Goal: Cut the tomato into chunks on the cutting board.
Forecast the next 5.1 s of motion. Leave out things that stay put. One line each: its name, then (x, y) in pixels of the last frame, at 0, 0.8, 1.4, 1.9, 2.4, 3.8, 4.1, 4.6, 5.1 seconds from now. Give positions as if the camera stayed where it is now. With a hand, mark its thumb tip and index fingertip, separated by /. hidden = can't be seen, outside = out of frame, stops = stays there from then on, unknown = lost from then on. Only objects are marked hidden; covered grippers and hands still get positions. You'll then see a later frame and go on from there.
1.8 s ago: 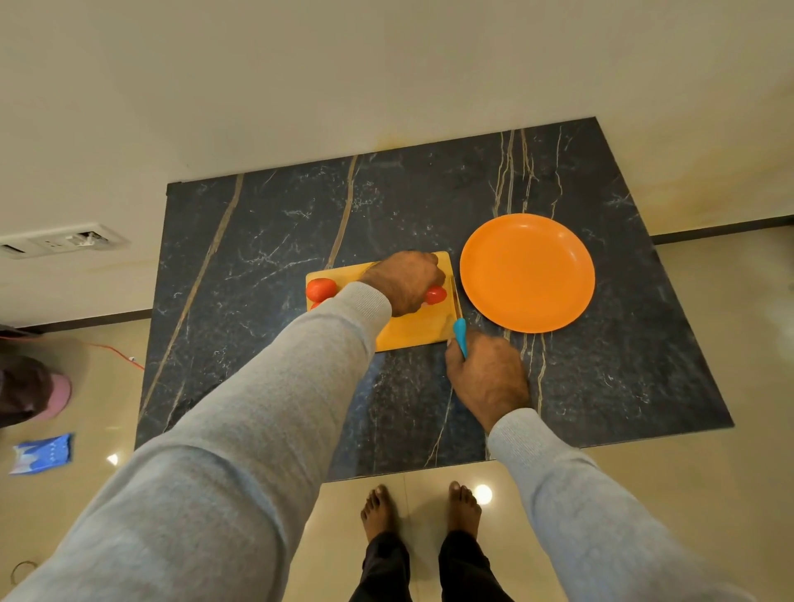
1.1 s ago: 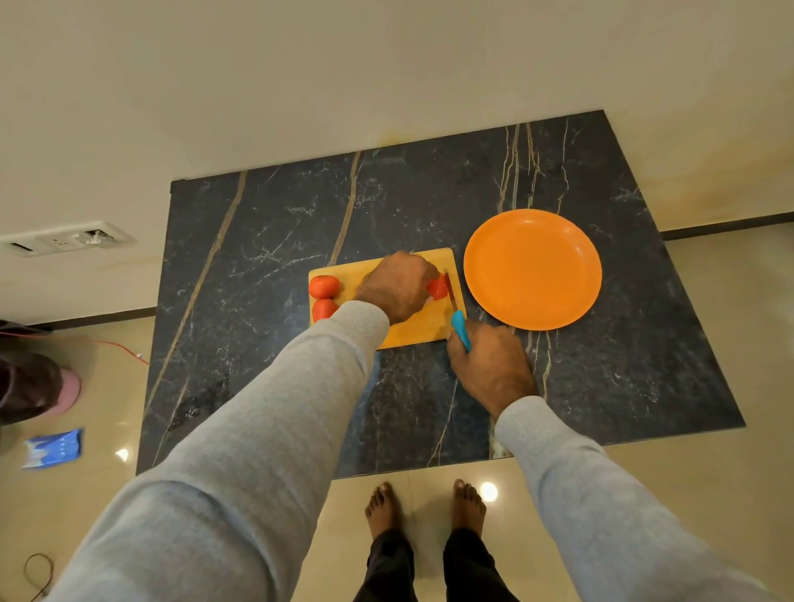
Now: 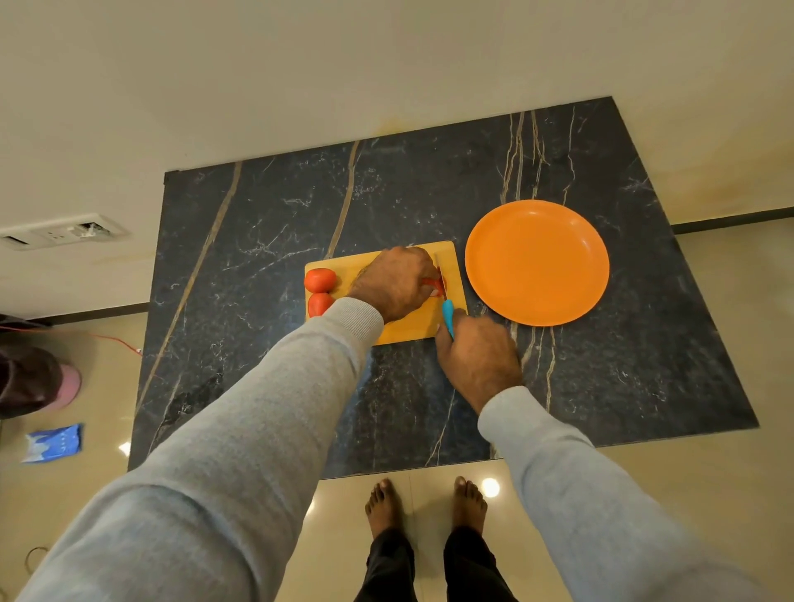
knife with blue handle: (447, 304) (448, 316) (467, 306) (452, 313) (445, 312) (437, 316) (441, 338) (431, 321) (431, 328)
left hand: (440, 280)/(437, 268) (434, 281)/(435, 268) (433, 279)/(432, 262) (434, 281)/(436, 266) (435, 281)/(434, 271) (432, 281)/(428, 272) (430, 280)/(426, 271) (423, 281)/(423, 273) (423, 281)/(420, 275)
right hand: (439, 318)/(459, 322) (443, 330)/(461, 336) (464, 321)/(477, 334) (450, 327)/(463, 337) (440, 326)/(458, 330) (434, 333)/(449, 333) (433, 353)/(452, 355) (423, 334)/(443, 335) (425, 346)/(443, 346)

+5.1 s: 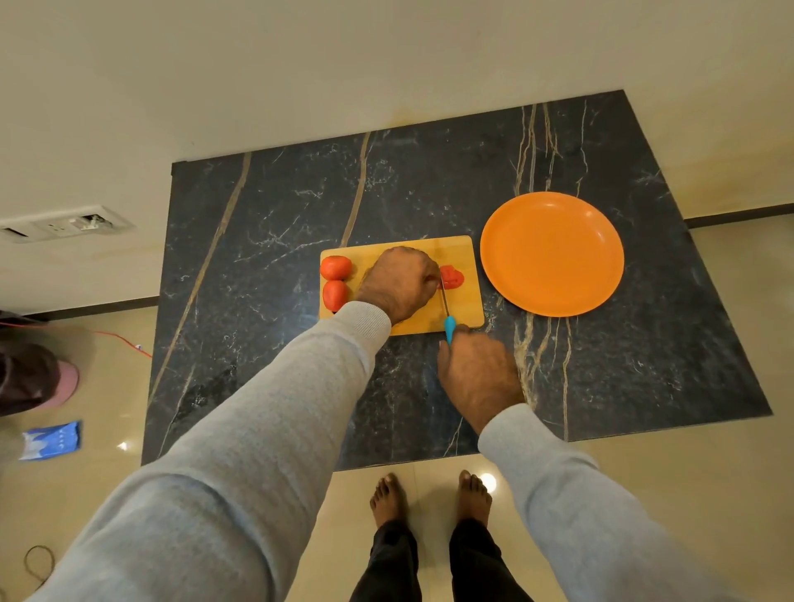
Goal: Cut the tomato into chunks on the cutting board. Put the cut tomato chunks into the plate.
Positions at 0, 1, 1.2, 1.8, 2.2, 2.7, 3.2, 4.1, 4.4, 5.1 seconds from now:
knife with blue handle: (449, 319) (442, 309) (440, 295) (445, 318) (450, 335) (489, 308) (482, 319) (465, 316) (473, 311) (587, 296)
cut tomato pieces: (449, 278) (447, 277) (446, 277) (447, 278) (447, 277) (444, 277) (444, 277) (444, 278) (454, 274) (548, 266)
left hand: (440, 272)/(436, 267) (432, 273)/(432, 269) (433, 275)/(432, 273) (433, 274)/(430, 274) (434, 277)/(432, 275) (424, 275)/(427, 258) (432, 289)/(433, 252) (439, 285)/(438, 263) (448, 280)/(447, 265) (518, 262)/(520, 239)
right hand: (443, 337)/(460, 337) (432, 322)/(452, 323) (438, 311)/(454, 312) (445, 341)/(458, 333) (447, 361)/(463, 349) (485, 319)/(494, 337) (477, 332)/(498, 310) (461, 331)/(473, 310) (471, 326)/(484, 301) (584, 313)/(597, 295)

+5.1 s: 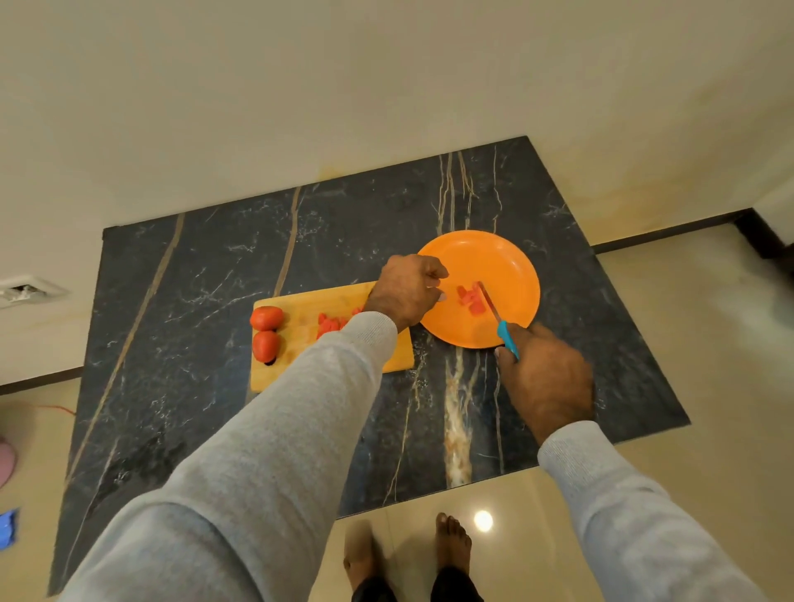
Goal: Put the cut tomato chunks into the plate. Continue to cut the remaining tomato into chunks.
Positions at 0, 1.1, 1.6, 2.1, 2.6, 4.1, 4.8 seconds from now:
knife with blue handle: (502, 326) (341, 341) (395, 380) (428, 407) (374, 376) (328, 366) (338, 363)
red tomato: (266, 346) (266, 346) (266, 346) (266, 346) (264, 345) (300, 344) (320, 340)
left hand: (441, 298)/(441, 276) (291, 307)/(288, 311) (311, 354)/(309, 351) (354, 366)/(350, 367) (270, 351)/(251, 342) (298, 354)/(291, 335) (315, 344)/(310, 328)
right hand: (500, 343)/(512, 324) (336, 352)/(350, 346) (388, 397)/(401, 390) (423, 422)/(440, 409) (368, 389)/(386, 375) (327, 384)/(340, 360) (333, 374)/(352, 362)

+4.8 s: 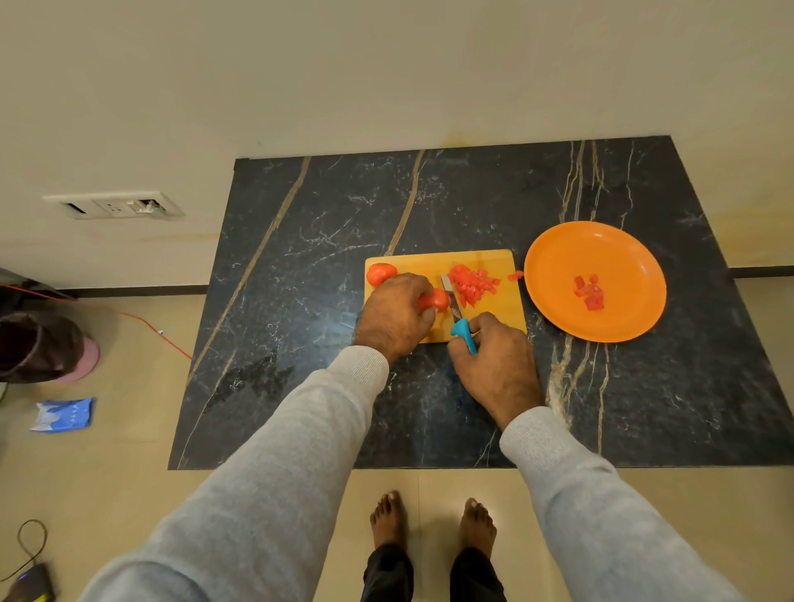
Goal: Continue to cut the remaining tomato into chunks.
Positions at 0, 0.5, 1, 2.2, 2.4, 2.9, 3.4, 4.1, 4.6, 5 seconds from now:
knife with blue handle: (459, 324) (455, 326) (449, 323) (434, 315) (431, 310) (444, 343) (442, 330) (446, 337) (448, 348) (445, 341)
red tomato: (432, 300) (431, 299) (431, 297) (430, 297) (431, 298) (433, 299) (436, 298) (439, 295) (446, 292) (446, 292)
left hand: (435, 302)/(431, 286) (430, 289)/(424, 281) (427, 293)/(425, 284) (427, 295)/(424, 286) (426, 294)/(423, 285) (426, 297)/(422, 287) (433, 305)/(423, 283) (430, 309)/(421, 285) (415, 305)/(404, 285) (392, 312)/(386, 289)
right hand: (455, 332)/(471, 326) (449, 332)/(466, 322) (439, 336)/(458, 321) (433, 333)/(440, 320) (433, 334)/(440, 317) (444, 362)/(451, 345) (445, 355)/(448, 340) (445, 356)/(453, 342) (446, 362)/(454, 351) (440, 353)/(455, 347)

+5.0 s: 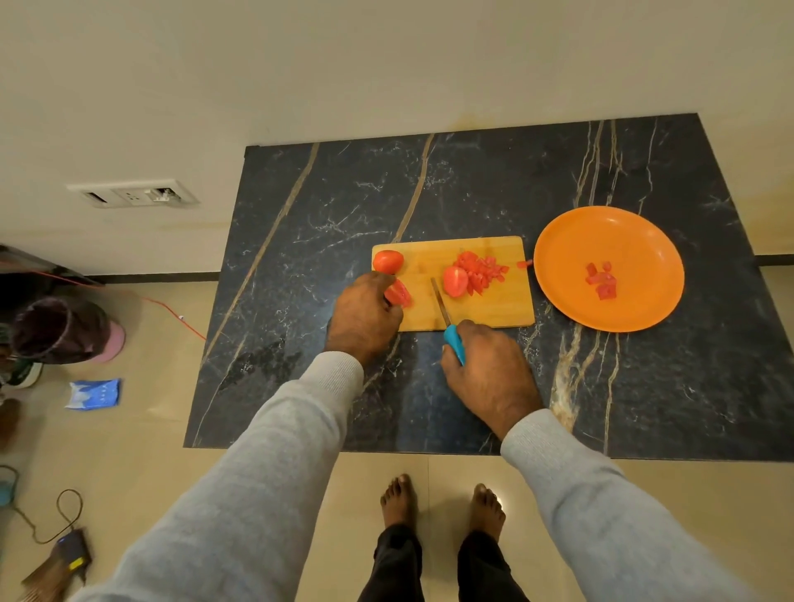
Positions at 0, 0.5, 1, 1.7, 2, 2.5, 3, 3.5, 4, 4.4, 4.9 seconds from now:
knife with blue handle: (450, 329) (505, 310) (492, 305) (475, 321) (480, 323) (460, 316) (450, 299) (455, 326) (444, 294) (452, 333) (440, 300)
red tomato: (455, 281) (463, 282) (452, 287) (440, 285) (443, 285) (443, 286) (438, 285) stops
left hand: (398, 300)/(392, 276) (462, 284)/(459, 252) (459, 300)/(448, 271) (445, 292)/(436, 277) (441, 289)/(441, 278) (439, 286)/(439, 274) (439, 281)/(445, 274) (432, 284)/(443, 277) stops
right hand: (445, 341)/(460, 336) (499, 319)/(516, 313) (485, 315)/(501, 308) (469, 330)/(484, 318) (473, 332)/(489, 324) (454, 327)/(466, 318) (445, 307)/(459, 299) (451, 337)/(464, 321) (445, 311)/(452, 304) (450, 348)/(463, 330) (442, 319)/(450, 307)

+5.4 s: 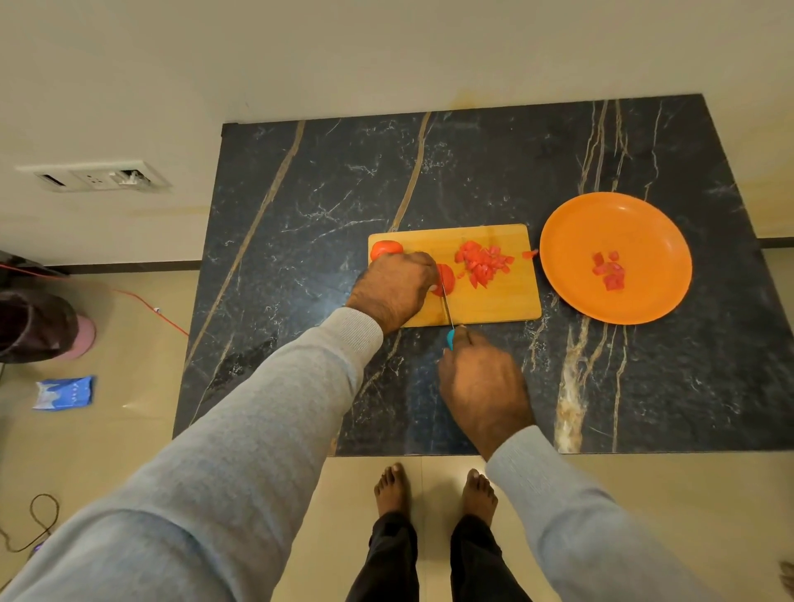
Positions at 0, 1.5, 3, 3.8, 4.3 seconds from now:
knife with blue handle: (450, 329) (491, 299) (465, 322) (466, 332) (492, 331)
left hand: (426, 276)/(436, 274) (429, 280)/(463, 265) (443, 285)/(447, 272) (441, 286)/(446, 277) (469, 287)/(440, 266)
right hand: (450, 349)/(460, 326) (487, 310)/(499, 301) (462, 333)/(473, 318) (466, 343)/(472, 330) (490, 341)/(500, 329)

